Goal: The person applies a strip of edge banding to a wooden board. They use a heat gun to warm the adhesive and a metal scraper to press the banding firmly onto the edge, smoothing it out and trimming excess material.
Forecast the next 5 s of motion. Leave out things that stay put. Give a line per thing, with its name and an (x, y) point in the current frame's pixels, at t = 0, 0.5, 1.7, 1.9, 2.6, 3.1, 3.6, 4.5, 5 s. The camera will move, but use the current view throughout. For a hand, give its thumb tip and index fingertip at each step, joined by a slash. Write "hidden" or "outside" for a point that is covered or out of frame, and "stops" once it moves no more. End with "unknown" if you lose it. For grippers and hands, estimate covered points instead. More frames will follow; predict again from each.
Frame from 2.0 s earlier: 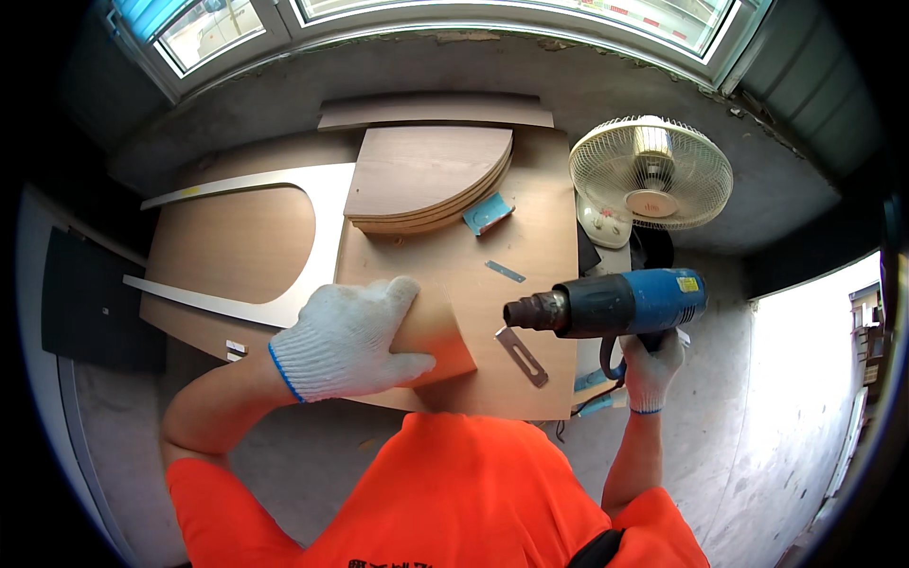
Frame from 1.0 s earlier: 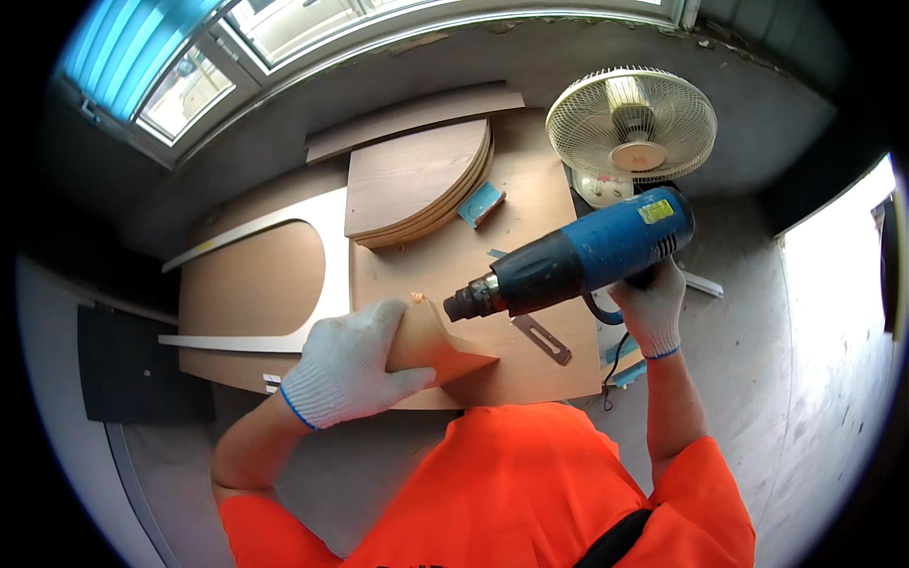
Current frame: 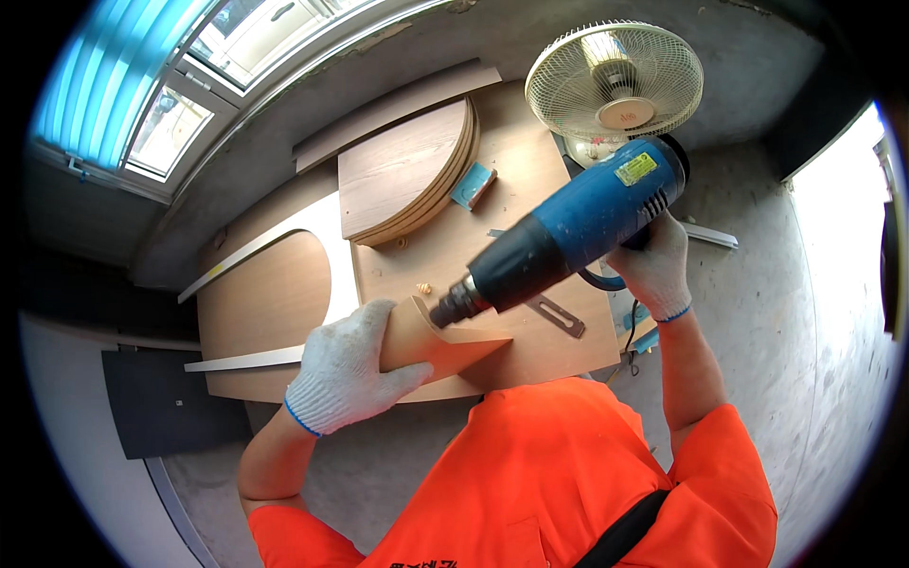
blue heat gun: (568, 230) (570, 228) (570, 227) (573, 228) (570, 230) (591, 251) (597, 272) (580, 325) (574, 315)
curved wooden panel: (428, 344) (426, 342) (426, 344) (426, 344) (427, 345) (412, 337) (416, 332) (423, 323) (424, 321)
right hand: (612, 239)/(615, 217) (613, 236)/(615, 214) (611, 230)/(616, 204) (611, 231)/(619, 206) (615, 234)/(621, 209) (611, 237)/(630, 206) (648, 264)/(674, 220) (694, 263)/(643, 234) (702, 277)/(652, 229)

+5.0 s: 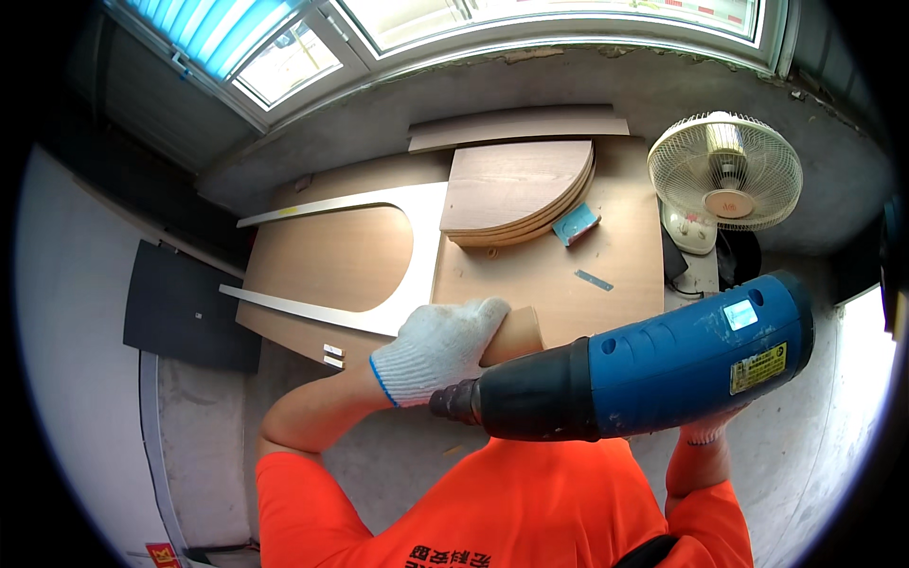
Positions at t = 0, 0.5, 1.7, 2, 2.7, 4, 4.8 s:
blue heat gun: (639, 372) (683, 328) (679, 309) (678, 304) (678, 303) (695, 349) (686, 357)
curved wooden panel: (516, 335) (514, 334) (513, 357) (512, 357) (512, 354) (497, 349) (515, 346)
slotted metal scraper blade: (620, 371) (620, 371) (620, 371) (620, 371) (620, 371) (620, 371) (555, 362)
left hand: (500, 361)/(487, 320) (502, 376)/(495, 315) (504, 383)/(491, 317) (505, 384)/(489, 319) (502, 382)/(489, 316) (487, 373)/(481, 312) (500, 383)/(494, 314)
right hand: (753, 372)/(727, 317) (705, 334)/(747, 307) (694, 313)/(711, 300) (691, 312)/(711, 297) (691, 311)/(711, 295) (664, 366)/(679, 361) (562, 378)/(551, 337)

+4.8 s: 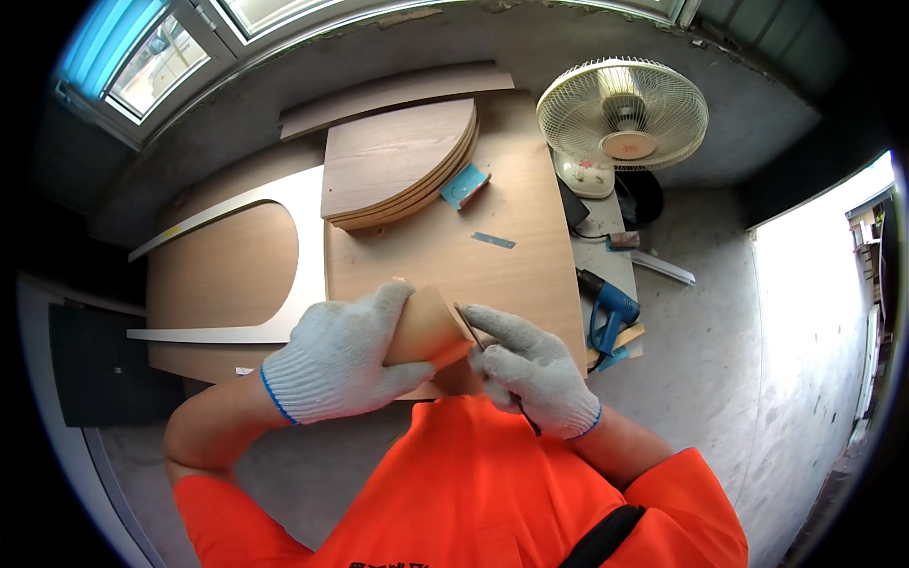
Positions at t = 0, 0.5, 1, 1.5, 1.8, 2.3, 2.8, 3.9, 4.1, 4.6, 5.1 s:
curved wooden panel: (428, 331) (437, 331) (443, 330) (452, 332) (451, 331) (448, 325) (441, 325) (414, 314) (416, 321) (431, 334) (446, 349)
slotted metal scraper blade: (476, 338) (475, 336) (484, 344) (477, 323) (473, 315) (472, 313) (473, 324) (456, 346) (455, 350) (466, 355) (471, 372)
left hand: (422, 375)/(395, 300) (431, 371)/(405, 315) (438, 373)/(411, 312) (445, 382)/(418, 315) (444, 377)/(417, 318) (437, 369)/(423, 284) (439, 371)/(425, 282) (431, 356)/(405, 266) (435, 363)/(406, 273) (445, 377)/(418, 293) (454, 396)/(433, 316)
right hand: (488, 354)/(464, 312) (482, 357)/(468, 310) (489, 366)/(476, 321) (490, 342)/(467, 310) (482, 334)/(464, 305) (478, 333)/(466, 297) (480, 356)/(468, 301) (446, 372)/(465, 313) (440, 373)/(458, 312) (453, 386)/(464, 345) (460, 406)/(478, 345)

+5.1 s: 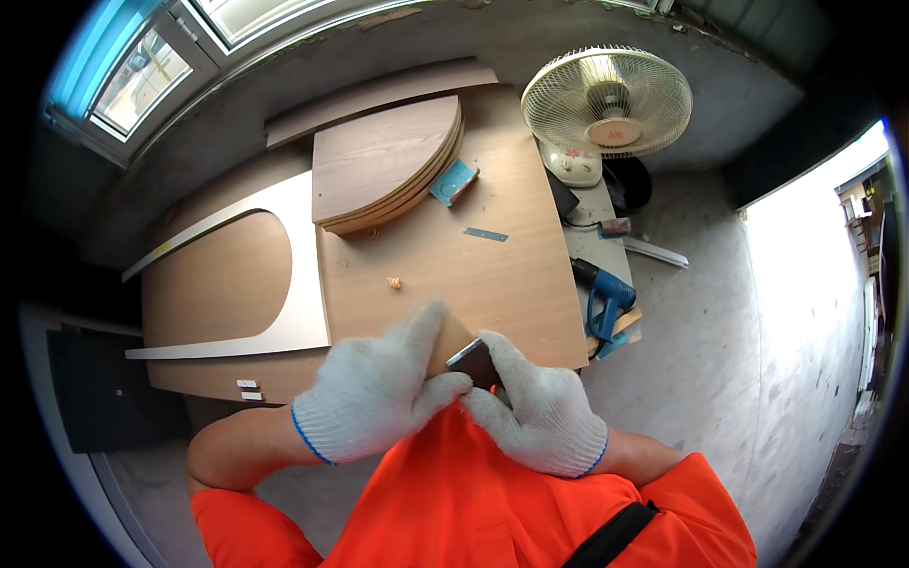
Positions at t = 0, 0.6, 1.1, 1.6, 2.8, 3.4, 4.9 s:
curved wooden panel: (449, 344) (457, 348) (463, 353) (469, 369) (418, 339) (476, 378) (445, 333)
slotted metal scraper blade: (476, 365) (490, 375) (495, 367) (503, 371) (511, 305) (554, 338) (523, 382)
left hand: (460, 390)/(433, 311) (470, 393)/(436, 311) (472, 402)/(452, 325) (471, 411)/(458, 331) (320, 395)/(298, 327) (457, 354)/(422, 326) (510, 381)/(511, 372)
right hand: (467, 399)/(481, 337) (478, 407)/(492, 353) (492, 404)/(492, 339) (494, 394)/(482, 362) (472, 323)/(472, 295) (532, 350)/(520, 327) (517, 390)/(517, 379)

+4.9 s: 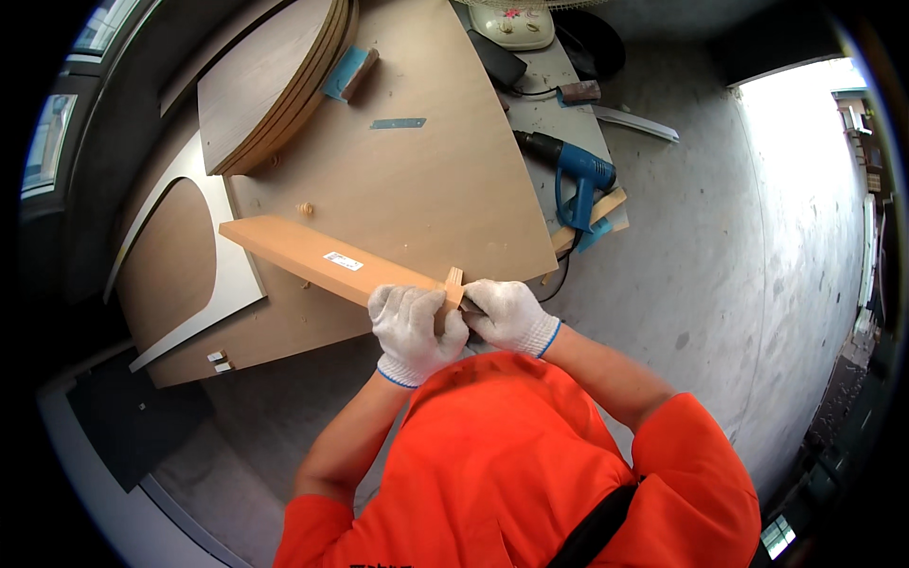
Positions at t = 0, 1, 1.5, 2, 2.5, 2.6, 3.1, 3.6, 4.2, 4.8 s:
curved wooden panel: (348, 267) (346, 267) (344, 267) (333, 268) (349, 397) (363, 382) (399, 394) (365, 421) (370, 431) (365, 431)
slotted metal scraper blade: (470, 305) (477, 305) (475, 298) (472, 292) (436, 341) (460, 340) (498, 356) (467, 373) (467, 389) (466, 382)
left hand: (446, 311)/(441, 303) (453, 309)/(448, 301) (456, 309)/(444, 281) (430, 320)/(406, 305) (324, 348)/(345, 289) (340, 313)/(364, 284) (391, 310)/(411, 297) (389, 390)/(427, 301) (405, 403)/(442, 323) (401, 404)/(440, 324)
right hand: (464, 317)/(462, 302) (472, 311)/(481, 304) (517, 288)/(521, 293) (458, 309)/(460, 287) (420, 375)/(426, 331) (439, 369)/(445, 315) (473, 391)/(488, 302) (446, 405)/(460, 311) (439, 414)/(454, 354) (444, 418)/(463, 364)

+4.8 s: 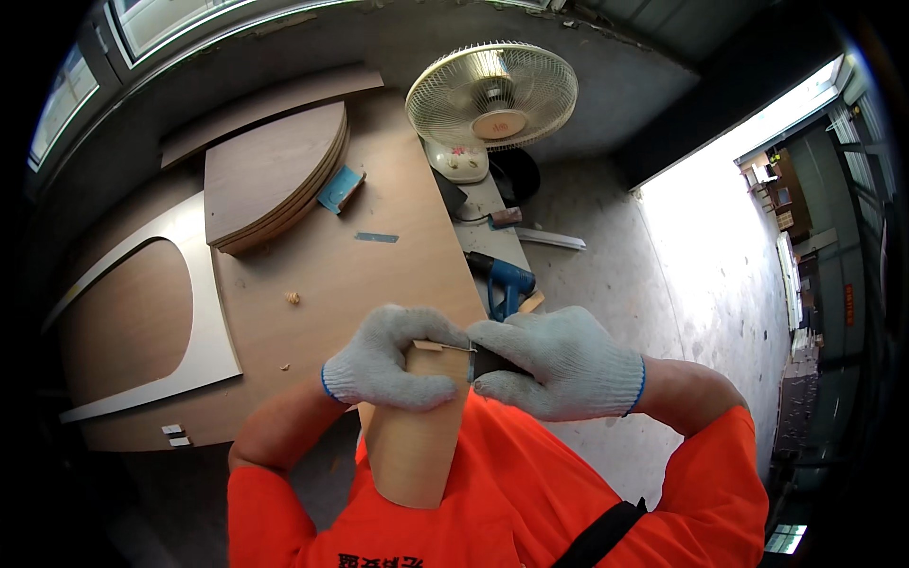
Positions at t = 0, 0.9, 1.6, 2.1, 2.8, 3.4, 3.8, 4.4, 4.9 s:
curved wooden panel: (415, 430) (405, 433) (406, 430) (405, 427) (404, 427) (401, 435) (408, 428) (428, 375) (422, 391)
slotted metal scraper blade: (494, 364) (473, 360) (499, 343) (489, 338) (478, 354) (471, 368) (477, 355) (499, 297) (510, 321)
left hand: (450, 393)/(463, 347) (445, 391)/(446, 352) (428, 392)/(445, 346) (428, 393)/(443, 344) (449, 388)/(458, 354) (453, 397)/(464, 365) (433, 392)/(449, 357) (452, 332)/(447, 321) (451, 343)/(437, 335)
right hand: (484, 389)/(489, 356) (475, 388)/(478, 347) (489, 369)/(494, 345) (472, 365)/(475, 346) (470, 376)/(474, 351) (465, 390)/(467, 360) (466, 381)/(477, 359) (484, 324)/(486, 309) (479, 338)/(487, 312)

